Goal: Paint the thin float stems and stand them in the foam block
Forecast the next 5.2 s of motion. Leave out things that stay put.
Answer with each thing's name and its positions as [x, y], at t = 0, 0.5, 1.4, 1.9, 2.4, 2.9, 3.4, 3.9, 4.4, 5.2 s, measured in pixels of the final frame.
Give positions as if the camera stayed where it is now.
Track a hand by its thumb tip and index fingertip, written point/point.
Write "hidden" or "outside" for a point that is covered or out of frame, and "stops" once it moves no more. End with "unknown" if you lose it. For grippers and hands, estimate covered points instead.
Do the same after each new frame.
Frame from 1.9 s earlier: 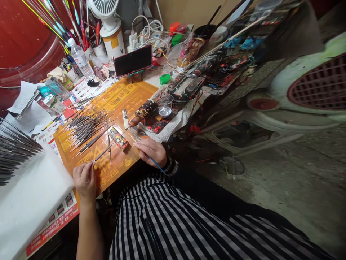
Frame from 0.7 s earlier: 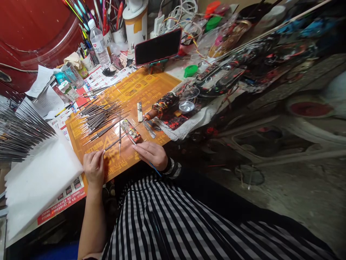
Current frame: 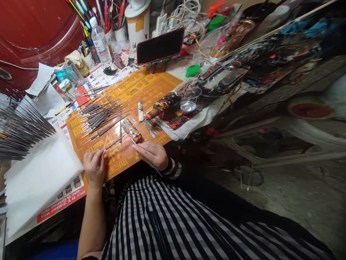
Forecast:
blue-handled paintbrush: [146, 157] [129, 175] [127, 174] [126, 174] [126, 175] [126, 174] [131, 179] [131, 181] [131, 178] [158, 150]
thin dark float stem: [111, 146] [113, 147] [114, 147] [114, 147] [114, 147] [114, 147] [112, 149] [51, 134] [52, 130] hidden
thin dark float stem: [121, 135] [121, 135] [121, 135] [121, 135] [121, 135] [121, 135] [121, 135] [121, 135] [121, 135] [110, 141]
left hand: [103, 154]/[104, 150] [105, 155]/[106, 152] [105, 156]/[107, 153] [105, 155]/[106, 153] [105, 155]/[106, 154] [106, 155]/[106, 154] [102, 157]/[104, 155] [58, 145]/[60, 146] [60, 141]/[61, 143] [101, 150]/[100, 152]
right hand: [139, 153]/[133, 147] [123, 170]/[114, 165] [123, 170]/[112, 166] [123, 170]/[112, 166] [123, 170]/[112, 165] [123, 170]/[112, 166] [125, 173]/[114, 171] [124, 174]/[115, 172] [125, 174]/[115, 171] [147, 143]/[140, 134]

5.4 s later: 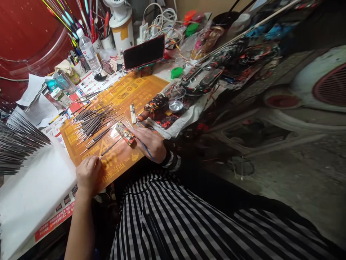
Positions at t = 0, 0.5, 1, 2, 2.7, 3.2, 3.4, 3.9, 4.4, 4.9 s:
blue-handled paintbrush: [142, 143] [142, 142] [158, 147] [156, 145] [142, 160] [142, 160] [142, 160] [142, 160] [143, 160] [127, 180]
right hand: [137, 140]/[129, 130] [137, 137]/[129, 126] [148, 141]/[143, 133] [148, 142]/[143, 133] [136, 154]/[128, 149] [136, 154]/[127, 149] [136, 155]/[127, 150] [135, 156]/[127, 151] [135, 157]/[128, 152] [121, 175]/[111, 171]

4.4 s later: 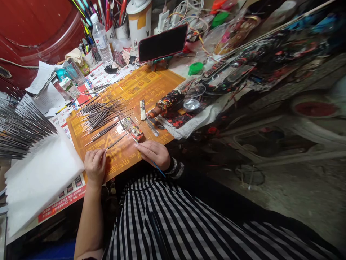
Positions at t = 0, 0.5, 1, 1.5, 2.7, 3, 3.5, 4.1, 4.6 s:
blue-handled paintbrush: [149, 157] [131, 175] [130, 175] [129, 175] [133, 179] [135, 181] [134, 179] [134, 179] [138, 176]
thin dark float stem: [114, 144] [116, 146] [116, 146] [115, 146] [116, 146] [75, 142] [52, 129] [51, 129] hidden
left hand: [104, 154]/[106, 151] [106, 155]/[108, 153] [106, 155]/[107, 154] [106, 155]/[107, 153] [105, 156]/[106, 154] [71, 151]/[74, 150] [57, 142]/[59, 141] [57, 142]/[60, 141] [95, 143]/[98, 142]
right hand: [141, 153]/[134, 147] [125, 169]/[115, 165] [125, 168]/[115, 164] [125, 169]/[115, 165] [127, 173]/[117, 169] [127, 174]/[118, 173] [127, 174]/[117, 173] [127, 173]/[118, 172] [129, 170]/[120, 166]

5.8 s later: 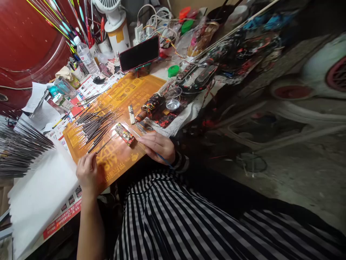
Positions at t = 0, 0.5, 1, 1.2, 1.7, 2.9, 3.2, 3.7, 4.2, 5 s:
blue-handled paintbrush: [155, 152] [142, 143] [148, 143] [157, 146] [154, 146] [141, 159] [141, 160] [141, 160] [141, 160] [132, 176]
thin dark float stem: [103, 147] [107, 148] [108, 149] [109, 148] [108, 149] [108, 150] stops
left hand: [94, 156]/[95, 153] [99, 159]/[100, 154] [100, 159]/[101, 156] [100, 159]/[101, 156] [100, 159]/[100, 156] [101, 161]/[102, 158] stops
right hand: [144, 147]/[137, 139] [136, 139]/[129, 128] [142, 140]/[133, 131] [148, 142]/[140, 135] [147, 142]/[139, 135] [135, 154]/[127, 150] [135, 154]/[126, 150] [134, 154]/[126, 150] [134, 155]/[126, 150] [127, 170]/[116, 167]

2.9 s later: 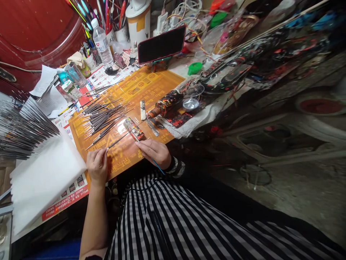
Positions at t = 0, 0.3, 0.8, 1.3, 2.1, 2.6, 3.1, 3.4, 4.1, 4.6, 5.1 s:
blue-handled paintbrush: [149, 155] [149, 156] [149, 156] [149, 156] [138, 171] [131, 172] [131, 173] [130, 173] [130, 173] [133, 174] [136, 179]
thin dark float stem: [115, 142] [115, 142] [115, 142] [115, 143] [116, 144] [117, 145] [117, 146] [117, 146] [117, 146] [107, 145] [52, 148]
left hand: [106, 152]/[107, 149] [106, 153]/[107, 149] [106, 153]/[107, 149] [106, 152]/[108, 149] [107, 153]/[108, 150] [108, 154]/[109, 152] [108, 154]/[109, 152] [108, 154]/[109, 153] [108, 154]/[109, 152] [96, 156]/[98, 152] [61, 152]/[61, 153]
right hand: [142, 150]/[135, 144] [142, 150]/[135, 144] [142, 150]/[135, 144] [142, 150]/[135, 144] [132, 164]/[123, 160] [126, 168]/[116, 164] [125, 168]/[115, 164] [126, 169]/[115, 165] [126, 168]/[115, 164] [126, 171]/[117, 166] [129, 173]/[119, 172]

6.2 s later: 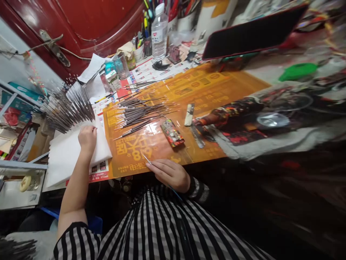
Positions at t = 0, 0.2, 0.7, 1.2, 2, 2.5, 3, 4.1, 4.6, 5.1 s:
blue-handled paintbrush: [163, 178] [166, 177] [218, 158] [230, 155] [230, 158] [228, 158] [227, 164] [197, 142] [198, 142] [220, 155]
thin dark float stem: [130, 132] [130, 132] [130, 132] hidden hidden hidden [135, 120] [143, 136] stops
left hand: [98, 129]/[100, 130] [117, 139]/[119, 139] [163, 89]/[166, 83] [237, 26]/outside [233, 16]/outside [236, 18]/outside [136, 120]/[139, 118] [132, 143]/[135, 141] stops
right hand: [155, 171]/[147, 165] [158, 171]/[149, 164] [201, 151]/[193, 146] [211, 147]/[204, 141] [209, 149]/[204, 141] [207, 149]/[203, 143] [204, 152]/[201, 145] [191, 139]/[189, 124] [192, 136]/[190, 119] [206, 148]/[204, 136]

